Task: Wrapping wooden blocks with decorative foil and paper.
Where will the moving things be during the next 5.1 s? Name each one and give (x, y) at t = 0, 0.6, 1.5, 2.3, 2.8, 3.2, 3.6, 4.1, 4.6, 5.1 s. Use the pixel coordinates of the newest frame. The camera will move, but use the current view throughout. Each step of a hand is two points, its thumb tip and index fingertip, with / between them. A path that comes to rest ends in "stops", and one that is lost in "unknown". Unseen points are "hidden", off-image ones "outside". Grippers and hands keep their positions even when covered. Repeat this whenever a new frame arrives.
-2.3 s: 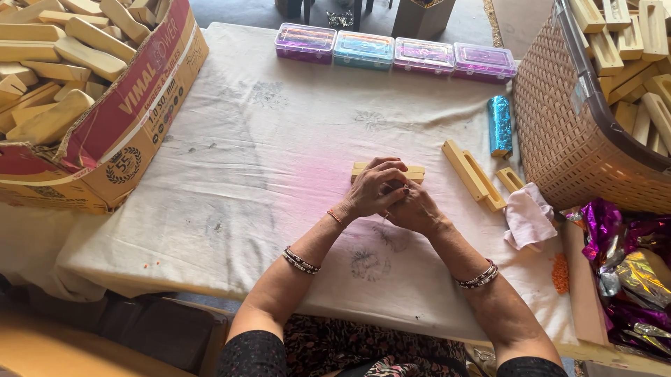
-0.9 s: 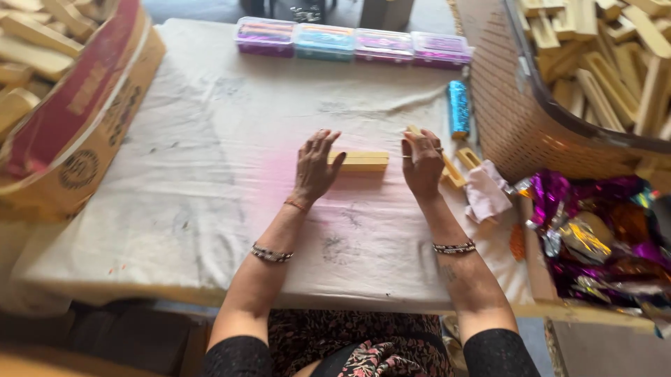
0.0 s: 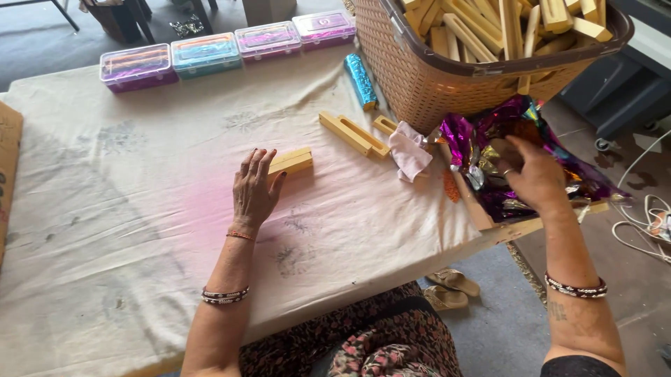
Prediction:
left hand: (283, 174)/(273, 150) (411, 188)/(416, 166) (492, 179)/(498, 160) (489, 176)/(508, 159) (489, 184)/(509, 172) (512, 179)/(503, 170) (513, 183)/(519, 154) (507, 172)/(513, 144) (502, 164)/(510, 139) (501, 163)/(507, 137)
right hand: (499, 166)/(509, 139) (500, 177)/(506, 157) (526, 199)/(520, 186) (542, 205)/(534, 197) (531, 205)/(531, 196) (531, 180)/(533, 166) (536, 165)/(539, 156) (534, 172)/(535, 164) (547, 160)/(550, 156) (558, 157)/(562, 158)

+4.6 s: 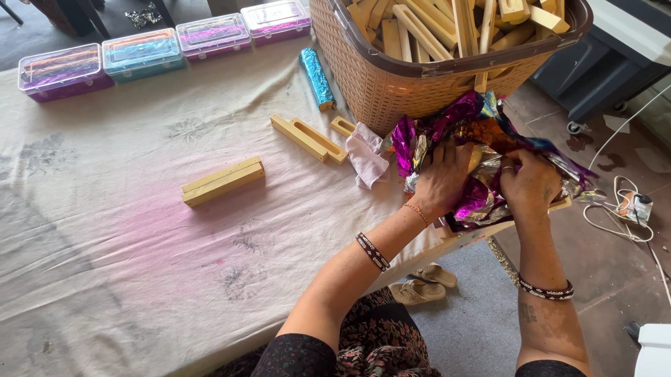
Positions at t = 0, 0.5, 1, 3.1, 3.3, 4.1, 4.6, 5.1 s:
pair of stacked wooden blocks: (223, 181) (223, 181) (223, 181) (223, 181) (223, 181) (223, 181) (223, 181) (243, 177)
magenta and silver foil sheet: (489, 171) (496, 166) (506, 178) (280, 255) (259, 266) (215, 220) (212, 216) (203, 224)
long wooden block: (299, 138) (299, 138) (299, 138) (299, 138) (299, 138) (303, 147) (307, 151) (307, 151)
slotted wooden block: (320, 140) (320, 140) (320, 140) (320, 140) (320, 140) (341, 164) (334, 154) (334, 154)
left hand: (461, 167)/(468, 140) (459, 166)/(463, 139) (460, 166)/(461, 138) outside outside (189, 198)/(183, 191) (182, 194)/(173, 190) (169, 196)/(162, 182)
right hand: (507, 161)/(511, 156) (518, 157)/(523, 157) (533, 187)/(541, 186) (348, 237)/(345, 227) (313, 232)/(307, 225) (306, 156)/(301, 134) (261, 169)/(267, 138) (262, 184)/(256, 169)

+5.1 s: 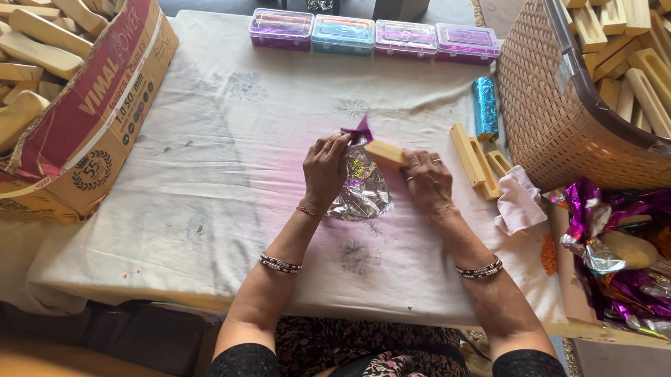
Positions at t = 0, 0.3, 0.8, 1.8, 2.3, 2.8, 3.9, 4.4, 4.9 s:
pair of stacked wooden blocks: (392, 156) (433, 142) (437, 146) (437, 146) (437, 146) (437, 146) (437, 146) (436, 142) (440, 134)
magenta and silver foil sheet: (360, 180) (369, 197) (371, 186) (368, 175) (383, 173) (375, 171) (374, 161) (382, 165) (384, 174)
left hand: (345, 145)/(346, 132) (373, 177)/(352, 135) (370, 178)/(355, 135) (342, 155)/(328, 123) (358, 157)/(350, 161) (389, 193)/(390, 190) (392, 175)/(384, 158) (391, 187)/(390, 156) (394, 197)/(396, 171)
right hand: (403, 169)/(405, 154) (434, 162)/(448, 146) (385, 181)/(394, 179) (374, 189)/(373, 176) (379, 192)/(383, 169) (386, 194)/(390, 170) (377, 201)/(385, 170) (431, 157)/(443, 138) (442, 149)/(455, 137)

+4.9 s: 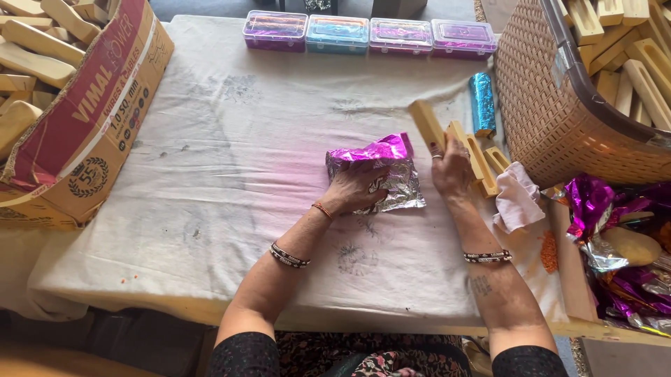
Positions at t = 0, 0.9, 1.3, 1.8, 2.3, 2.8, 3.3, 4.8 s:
pair of stacked wooden blocks: (432, 131) (411, 152) (372, 162) (367, 182) (367, 190) (366, 186) (373, 175) (372, 174)
magenta and silver foil sheet: (375, 172) (371, 174) (373, 172) (374, 159) (374, 169) (371, 155) stops
left hand: (386, 195)/(388, 168) (378, 197)/(365, 131) (351, 157)/(354, 136) (343, 139)/(358, 143) (366, 167)/(368, 163) (361, 221)/(375, 183) (362, 182)/(360, 176) (346, 171)/(345, 165)
right hand: (435, 146)/(447, 133) (415, 154)/(427, 134) (388, 179)/(385, 150) (376, 186)/(373, 165) (376, 194)/(373, 167) (379, 191)/(373, 167) (383, 195)/(380, 163) (402, 172)/(400, 169)

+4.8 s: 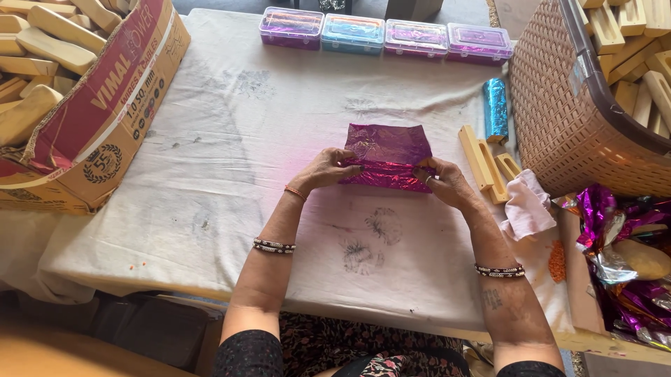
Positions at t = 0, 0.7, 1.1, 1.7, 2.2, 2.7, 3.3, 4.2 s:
left hand: (359, 170)/(359, 164) (366, 160)/(364, 151) (369, 175)/(371, 170) (358, 183)/(366, 163) (358, 174)/(361, 158) (360, 161)/(353, 155) (362, 169)/(366, 157) (366, 157)/(369, 156)
right hand: (416, 174)/(414, 170) (423, 168)/(421, 164) (438, 158)/(435, 153) (411, 186)/(405, 164) (412, 176)/(408, 161) (416, 161)/(415, 157) (414, 176)/(415, 155) (415, 167)/(411, 160)

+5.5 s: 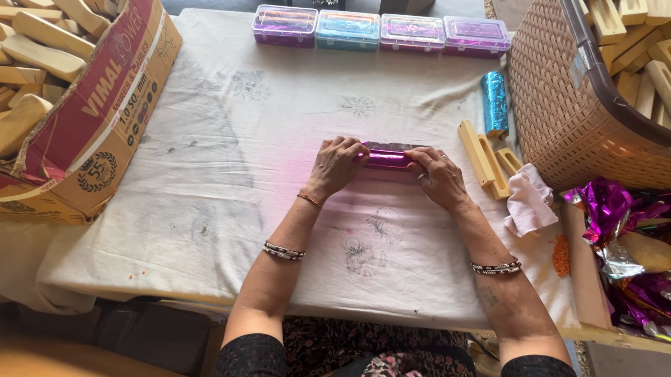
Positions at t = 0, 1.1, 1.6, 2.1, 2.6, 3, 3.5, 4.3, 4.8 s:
pair of stacked wooden blocks: (386, 160) (388, 168) (387, 171) (389, 167) (389, 167) (388, 165) (386, 166) (394, 156) (460, 94)
magenta and silver foil sheet: (387, 158) (388, 168) (387, 171) (389, 167) (389, 167) (388, 165) (386, 166) (394, 156) (460, 94)
left hand: (368, 163)/(365, 155) (370, 173)/(365, 161) (364, 167)/(365, 160) (366, 170)/(369, 161) (366, 163)/(367, 157) (370, 168)/(368, 159) (363, 164)/(367, 155) (364, 156)/(365, 133) (366, 172)/(368, 154)
right hand: (411, 166)/(406, 152) (409, 174)/(408, 164) (411, 171)/(409, 164) (411, 172)/(409, 162) (413, 167)/(411, 161) (417, 163)/(410, 157) (415, 168)/(409, 157) (413, 171)/(414, 148) (459, 120)/(480, 110)

